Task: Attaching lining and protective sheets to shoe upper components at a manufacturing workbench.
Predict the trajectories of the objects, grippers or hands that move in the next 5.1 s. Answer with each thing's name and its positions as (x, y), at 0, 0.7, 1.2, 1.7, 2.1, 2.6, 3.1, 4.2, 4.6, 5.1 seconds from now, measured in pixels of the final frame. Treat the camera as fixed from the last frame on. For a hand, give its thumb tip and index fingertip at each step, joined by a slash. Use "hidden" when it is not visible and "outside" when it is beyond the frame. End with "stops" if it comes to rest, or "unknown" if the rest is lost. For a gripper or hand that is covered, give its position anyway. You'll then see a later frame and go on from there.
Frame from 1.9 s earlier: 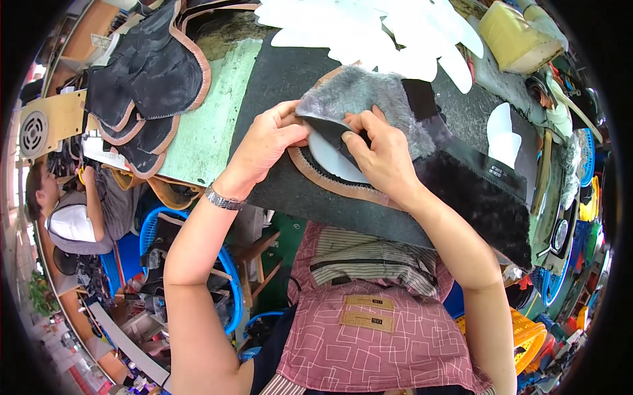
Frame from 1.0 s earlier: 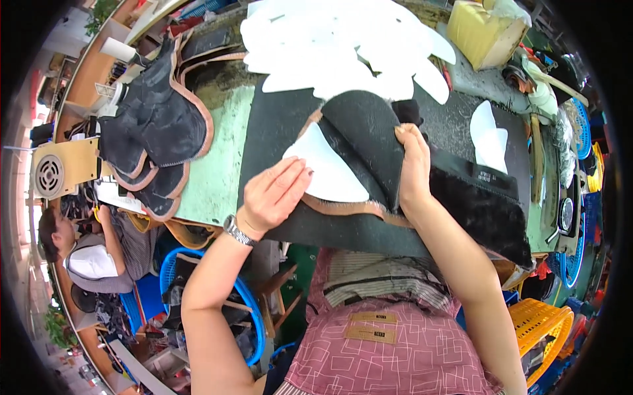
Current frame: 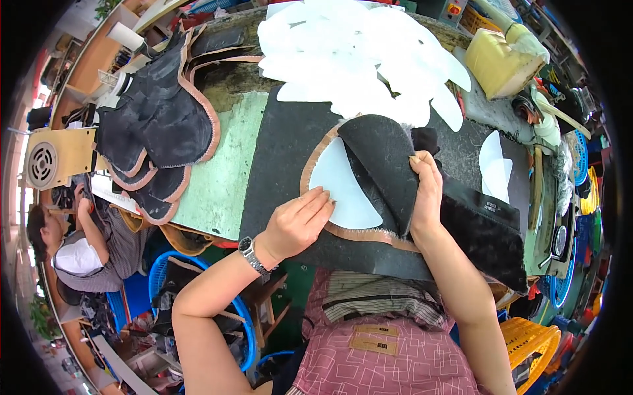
black shoe upper with gray fur lining: (409, 196) (413, 193) (415, 193) (409, 197) (414, 196) (417, 194) (483, 126) (570, 137) (552, 226) (516, 300)
left hand: (320, 212)/(329, 203) (372, 190)/(354, 146) (370, 244)/(370, 208) (331, 167)/(329, 168) (340, 156)/(329, 149) (378, 152)/(376, 127) (333, 178)/(395, 62) unknown
right hand: (413, 160)/(410, 165) (411, 156)/(407, 160) (411, 168)/(396, 175) (365, 213)/(364, 188) (362, 258)/(349, 215) (370, 263)/(354, 228) (549, 174)/(533, 161) unknown

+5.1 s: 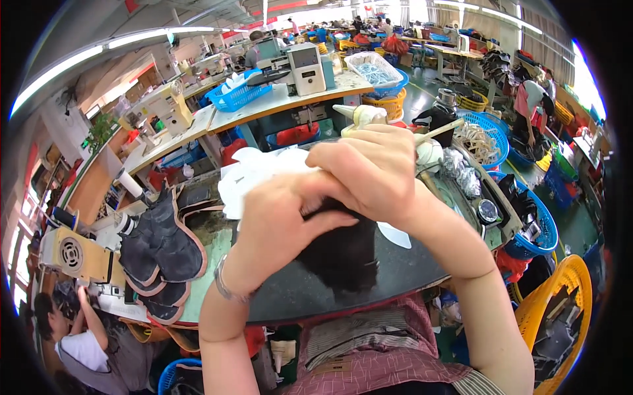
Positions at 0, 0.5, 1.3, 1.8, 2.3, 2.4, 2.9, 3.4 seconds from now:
black shoe upper with gray fur lining: (336, 242) (313, 249) (325, 282) (186, 369) outside outside (197, 394) hidden
black shoe upper with tan trim: (173, 240) (173, 240) (173, 240) (173, 240) (173, 240) (173, 240) (173, 240) (157, 250)
white rounded triangular sheet: (396, 235) (396, 235) (396, 235) (396, 235) (396, 235) (396, 235) (396, 235) (391, 220)
left hand: (338, 217)/(311, 185) (271, 252)/(271, 230) (245, 310)/(246, 299) outside/(177, 388) outside outside (155, 327)/(142, 315) (153, 216)/(149, 220)
right hand: (313, 168)/(331, 148) (344, 250)/(342, 231) (335, 300)/(335, 259) (231, 347)/(206, 348) (274, 321)/(255, 315) (277, 321)/(260, 314) (300, 319)/(285, 308) (387, 234)/(394, 224)

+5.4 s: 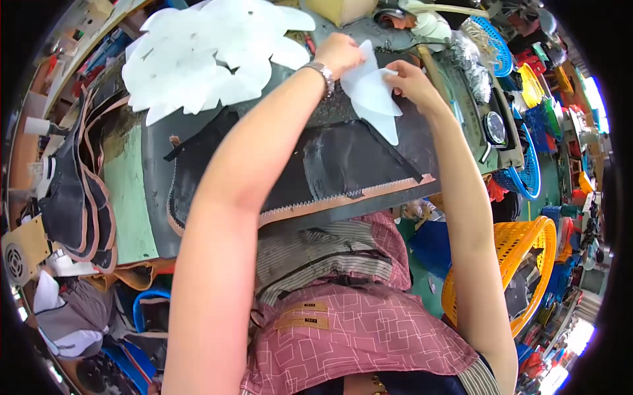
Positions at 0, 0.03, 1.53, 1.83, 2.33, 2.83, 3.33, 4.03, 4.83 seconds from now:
white rounded triangular sheet: (362, 75) (368, 76) (189, 204) (187, 203) (178, 218) stops
left hand: (367, 62)/(356, 57) (370, 60)/(363, 56) (192, 171)/(177, 146) (193, 166)/(179, 145) (221, 212)/(216, 174) (296, 188)/(295, 181) (294, 188)/(294, 186) (268, 254)/(273, 208) (200, 28)/(199, 14)
right hand: (383, 78)/(384, 76) (388, 77)/(387, 76) (235, 203)/(227, 178) (233, 201)/(225, 184) (290, 222)/(276, 214) (334, 204)/(326, 195) (344, 228)/(334, 216) (343, 137)/(340, 120) (224, 30)/(222, 25)

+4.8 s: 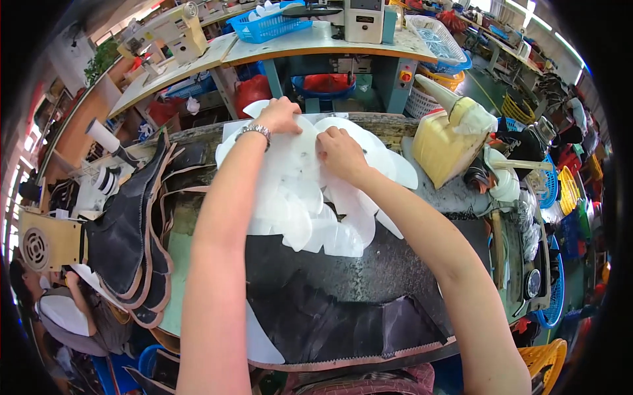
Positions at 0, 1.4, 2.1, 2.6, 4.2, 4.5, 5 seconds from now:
white notched half-oval sheet: (302, 138) (382, 330) (382, 337) (368, 356) hidden hidden hidden
left hand: (297, 134)/(297, 115) (354, 330)/(349, 310) (359, 358)/(381, 332) (366, 369)/(370, 363) (231, 257)/(230, 244) (231, 248)/(231, 241) (234, 264)/(229, 254)
right hand: (324, 152)/(322, 145) (403, 316)/(406, 313) (393, 346)/(398, 329) (382, 369)/(382, 358) (498, 347)/(526, 340) unknown

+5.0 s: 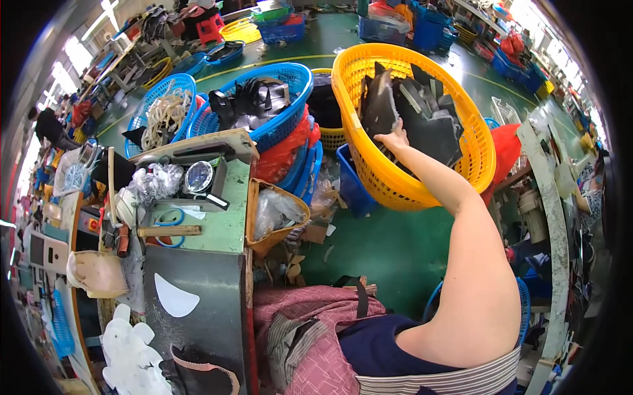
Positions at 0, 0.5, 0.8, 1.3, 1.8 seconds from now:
dark gray lining piece: (432, 138) (434, 145) (395, 106) (379, 107) (390, 109)
right hand: (373, 137)/(401, 117) (437, 122)/(468, 120) (388, 115)/(409, 96) (380, 118)/(410, 103) (400, 116)/(397, 105)

